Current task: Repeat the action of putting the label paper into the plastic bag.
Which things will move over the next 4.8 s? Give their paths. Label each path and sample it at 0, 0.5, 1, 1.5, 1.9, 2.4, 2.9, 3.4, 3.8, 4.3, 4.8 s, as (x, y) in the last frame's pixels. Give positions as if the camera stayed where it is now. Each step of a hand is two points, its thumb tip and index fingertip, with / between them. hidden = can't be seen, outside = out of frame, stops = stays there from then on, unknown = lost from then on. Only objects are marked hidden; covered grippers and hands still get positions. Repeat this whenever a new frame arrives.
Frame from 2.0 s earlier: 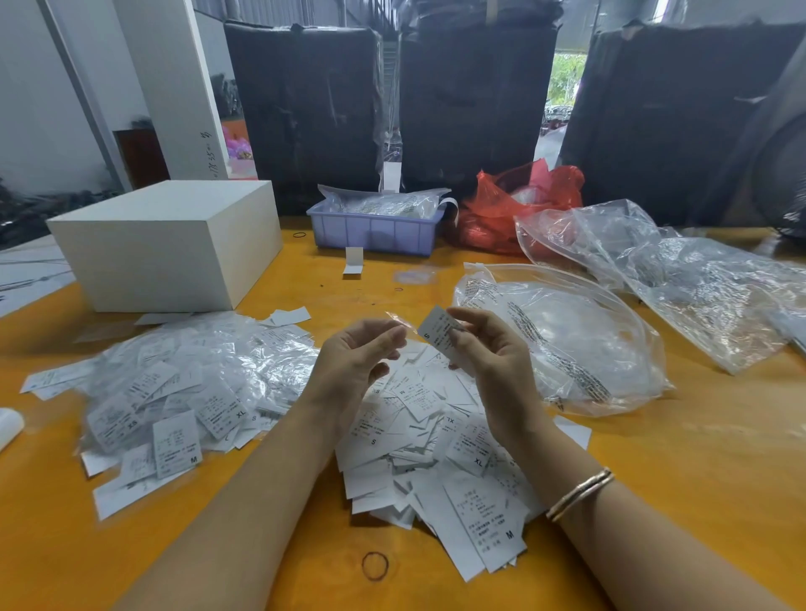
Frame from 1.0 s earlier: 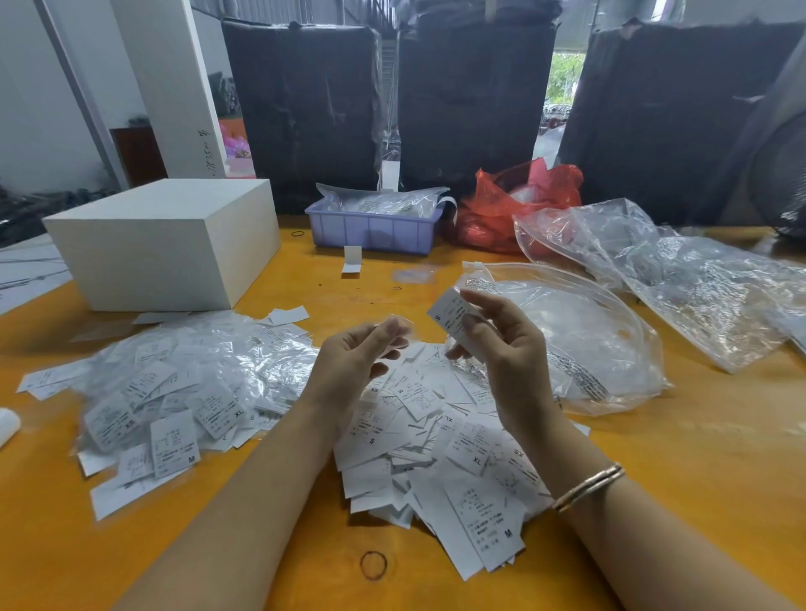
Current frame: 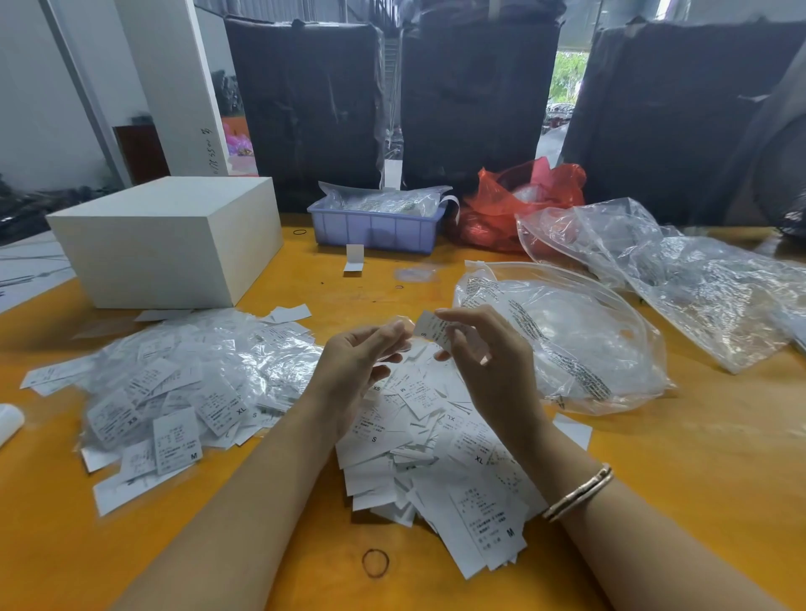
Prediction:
white printed paper label: (440, 331) (425, 349) (447, 327) (444, 335) (428, 353) (409, 355) (374, 338) hidden hidden hidden hidden
small clear plastic bag: (394, 333) (393, 343) (390, 328) (399, 330) (396, 348) (405, 355) (374, 338) hidden hidden hidden hidden
small clear plastic bag: hidden hidden hidden hidden hidden hidden hidden hidden hidden (468, 340) (418, 339)
left hand: (406, 327)/(415, 338) (408, 331)/(415, 337) (402, 320)/(412, 338) (406, 325)/(418, 332) (416, 334)/(425, 332) (426, 345)/(426, 335) (379, 331)/(379, 308) (315, 354)/(326, 327) (381, 358)/(403, 341) (422, 342)/(429, 327) (415, 337)/(409, 346)
right hand: (452, 328)/(441, 308) (433, 347)/(422, 325) (452, 328)/(444, 308) (446, 330)/(440, 311) (433, 351)/(419, 326) (435, 348)/(444, 303) (528, 303)/(517, 285) (547, 339)/(532, 331) (543, 351)/(536, 348) (472, 338)/(480, 330) (411, 362)/(416, 331)

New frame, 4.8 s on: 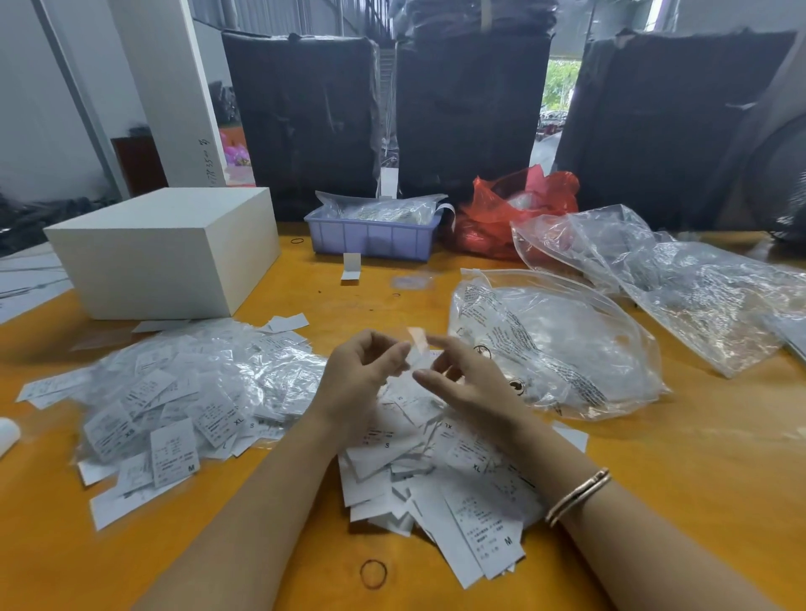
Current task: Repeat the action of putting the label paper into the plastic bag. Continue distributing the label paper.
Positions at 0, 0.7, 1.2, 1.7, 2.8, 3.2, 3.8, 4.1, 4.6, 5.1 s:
white printed paper label: hidden hidden hidden (451, 361) (435, 342) (420, 361) (397, 383) hidden hidden hidden
small clear plastic bag: (414, 348) (390, 351) (383, 330) (380, 327) (393, 351) (402, 364) (397, 381) hidden hidden hidden
left hand: (411, 346)/(405, 355) (395, 332)/(389, 335) (387, 339)/(394, 328) (395, 344)/(393, 318) (414, 355)/(411, 334) (421, 361)/(415, 347) (412, 359)/(411, 340) (356, 342)/(361, 321) (364, 359)/(364, 332) (413, 359)/(417, 326)
right hand: (407, 371)/(413, 339) (409, 404)/(425, 388) (418, 401)/(412, 382) (452, 355)/(436, 350) (437, 344)/(447, 333) (425, 364)/(412, 359) (402, 356)/(397, 338) (539, 321)/(532, 313) (537, 348)/(532, 349) (479, 333)/(472, 333)

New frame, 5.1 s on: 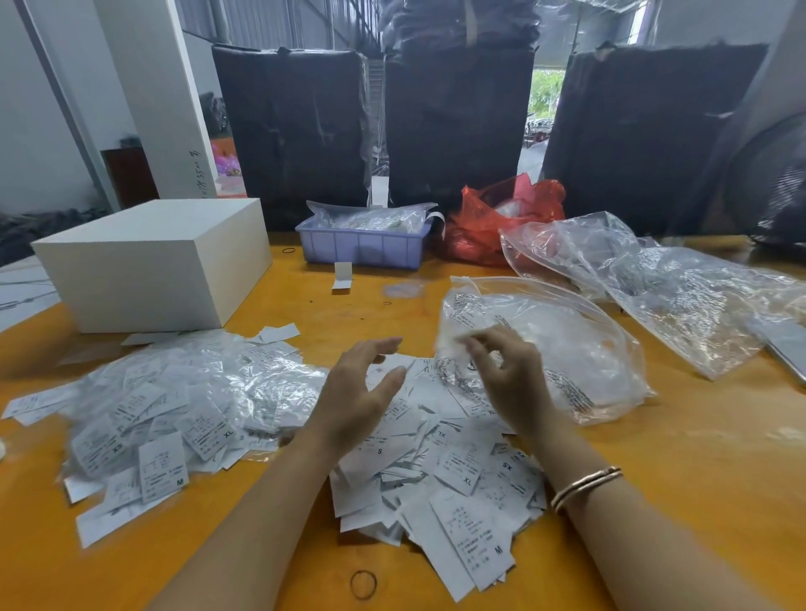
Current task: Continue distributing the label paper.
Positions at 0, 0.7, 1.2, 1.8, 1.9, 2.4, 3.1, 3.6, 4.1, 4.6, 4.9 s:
white printed paper label: hidden hidden hidden (430, 362) (430, 360) (424, 350) (428, 362) (424, 363) (421, 372) (443, 349) (434, 354)
small clear plastic bag: (452, 343) (380, 354) (379, 354) (378, 349) (379, 346) (373, 352) (373, 351) (381, 355) (390, 362) stops
left hand: (403, 367)/(406, 334) (372, 348)/(373, 339) (375, 344)/(371, 336) (376, 339)/(374, 344) (373, 340)/(371, 341) (381, 359)/(376, 330) (382, 355)/(376, 325) (392, 355)/(385, 326) (404, 363)/(399, 344) (394, 351)/(397, 343) (400, 353)/(403, 348)
right hand: (467, 340)/(460, 340) (407, 394)/(407, 382) (423, 394)/(426, 381) (447, 343)/(439, 338) (446, 351)/(438, 350) (440, 365)/(428, 350) (431, 368)/(440, 322) (427, 357)/(422, 346) (423, 364)/(413, 354) (453, 341)/(441, 328) (442, 347)/(431, 335)

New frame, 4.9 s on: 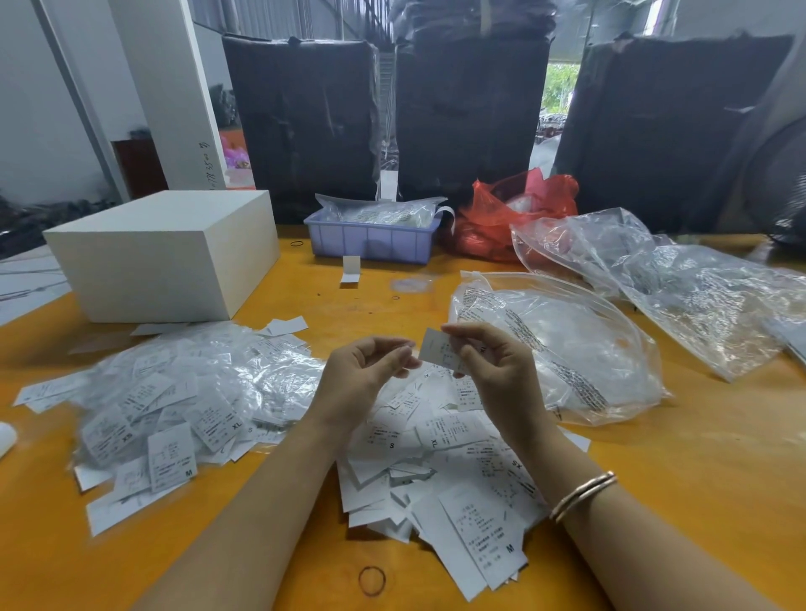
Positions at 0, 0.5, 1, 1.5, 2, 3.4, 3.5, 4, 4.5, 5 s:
white printed paper label: (445, 350) (446, 344) (433, 372) (448, 350) (434, 373) (455, 333) (454, 333) (443, 343) (448, 333) (435, 346)
small clear plastic bag: (405, 358) (409, 364) (404, 368) (408, 362) (406, 371) (405, 362) (406, 362) (401, 354) (398, 353) (389, 351)
left hand: (410, 349)/(414, 343) (418, 352)/(424, 352) (416, 352)/(423, 354) (411, 344)/(424, 355) (419, 357)/(426, 362) (411, 345)/(419, 350) (411, 345)/(419, 352) (406, 343)/(407, 336) (403, 339)/(408, 339) (397, 337)/(395, 328)
right hand: (453, 344)/(442, 330) (455, 335)/(446, 321) (440, 359)/(424, 349) (461, 340)/(446, 327) (439, 364)/(423, 346) (440, 334)/(442, 339) (437, 336)/(439, 342) (428, 348)/(427, 359) (436, 335)/(434, 345) (421, 351)/(423, 358)

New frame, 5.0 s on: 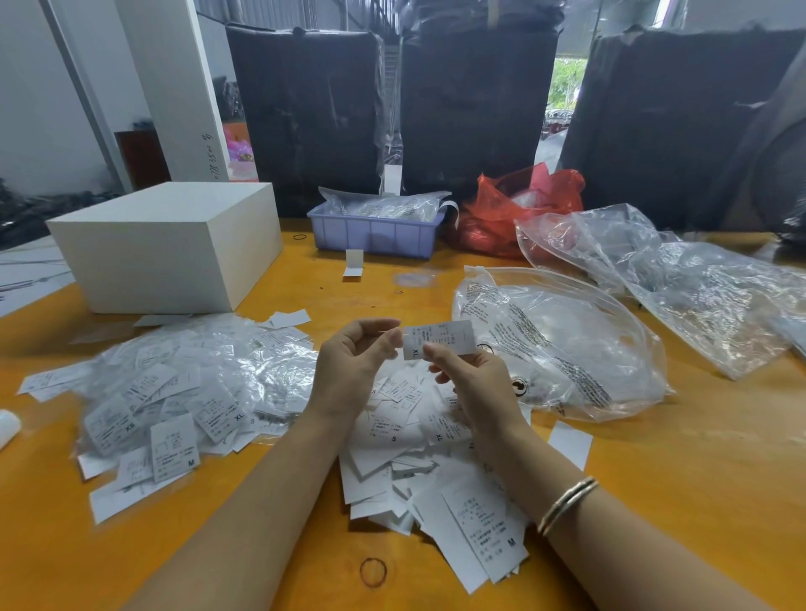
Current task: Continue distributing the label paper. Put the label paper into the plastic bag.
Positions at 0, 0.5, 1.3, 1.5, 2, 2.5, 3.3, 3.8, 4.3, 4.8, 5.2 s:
white printed paper label: (438, 340) (442, 346) (454, 343) (452, 341) (455, 335) (461, 330) (457, 333) (444, 354) (425, 348) (407, 374) (407, 377)
small clear plastic bag: (392, 344) (395, 352) (393, 341) (395, 343) (402, 348) (400, 348) (401, 349) (405, 358) (402, 360) (405, 373) (407, 373)
left hand: (400, 330)/(397, 321) (410, 354)/(413, 323) (412, 342)/(407, 316) (416, 347)/(411, 317) (419, 348)/(417, 328) (414, 357)/(413, 321) (415, 358)/(415, 321) (423, 353)/(422, 334) (416, 355)/(416, 328) (420, 358)/(418, 328) (425, 360)/(421, 325)
right hand: (424, 344)/(426, 352) (428, 356)/(427, 355) (439, 355)/(435, 349) (438, 352)/(433, 347) (442, 342)/(440, 336) (447, 338)/(445, 339) (446, 337)/(447, 335) (429, 363)/(426, 359) (457, 335)/(452, 343) (439, 355)/(434, 356) (432, 362)/(428, 357)

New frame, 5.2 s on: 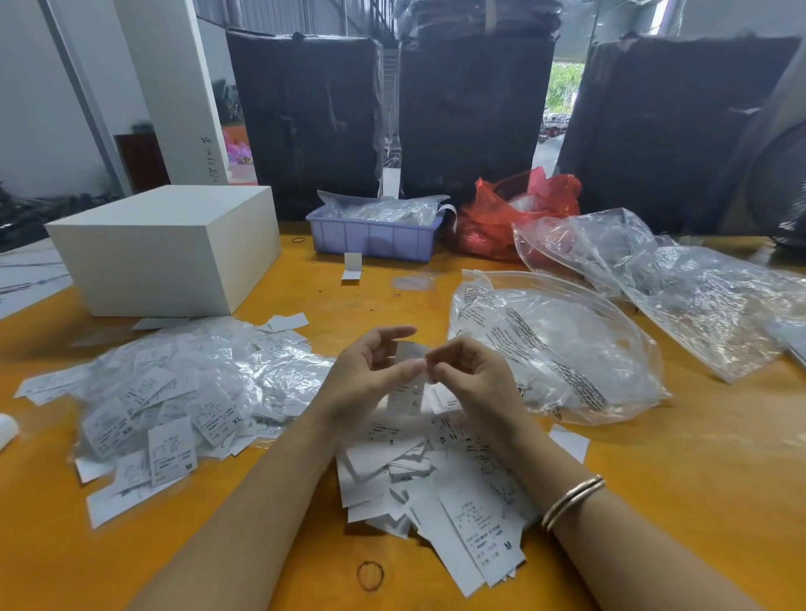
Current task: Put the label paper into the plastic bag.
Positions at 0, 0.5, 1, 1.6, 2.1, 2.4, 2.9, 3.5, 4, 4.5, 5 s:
white printed paper label: (405, 380) (389, 361) hidden hidden hidden hidden hidden hidden hidden hidden hidden
small clear plastic bag: (405, 377) (389, 360) hidden hidden hidden hidden hidden hidden hidden hidden hidden
white printed paper label: (452, 430) (452, 430) (452, 430) (452, 430) (453, 421) (454, 358) (446, 363) (461, 341) (451, 346) (435, 368) (464, 333)
small clear plastic bag: hidden hidden hidden (422, 351) (394, 347) (397, 344) (376, 328) (399, 349) (399, 350) (405, 359) (407, 358)
left hand: (423, 363)/(419, 328) (384, 362)/(400, 324) (316, 364)/(317, 318) (431, 360)/(432, 363) (405, 351)/(403, 330) (406, 347)/(406, 333) (385, 330)/(377, 311) (409, 347)/(405, 335) (411, 355)/(406, 333) (416, 361)/(416, 342) (409, 344)/(418, 345)
right hand: (430, 366)/(426, 360) (553, 312)/(540, 298) (540, 346)/(536, 349) (427, 369)/(434, 340) (438, 434)/(448, 414) (453, 363)/(448, 341) (446, 358)/(438, 346) (468, 343)/(458, 324) (458, 343)/(447, 325) (445, 363)/(426, 345) (471, 329)/(468, 306)

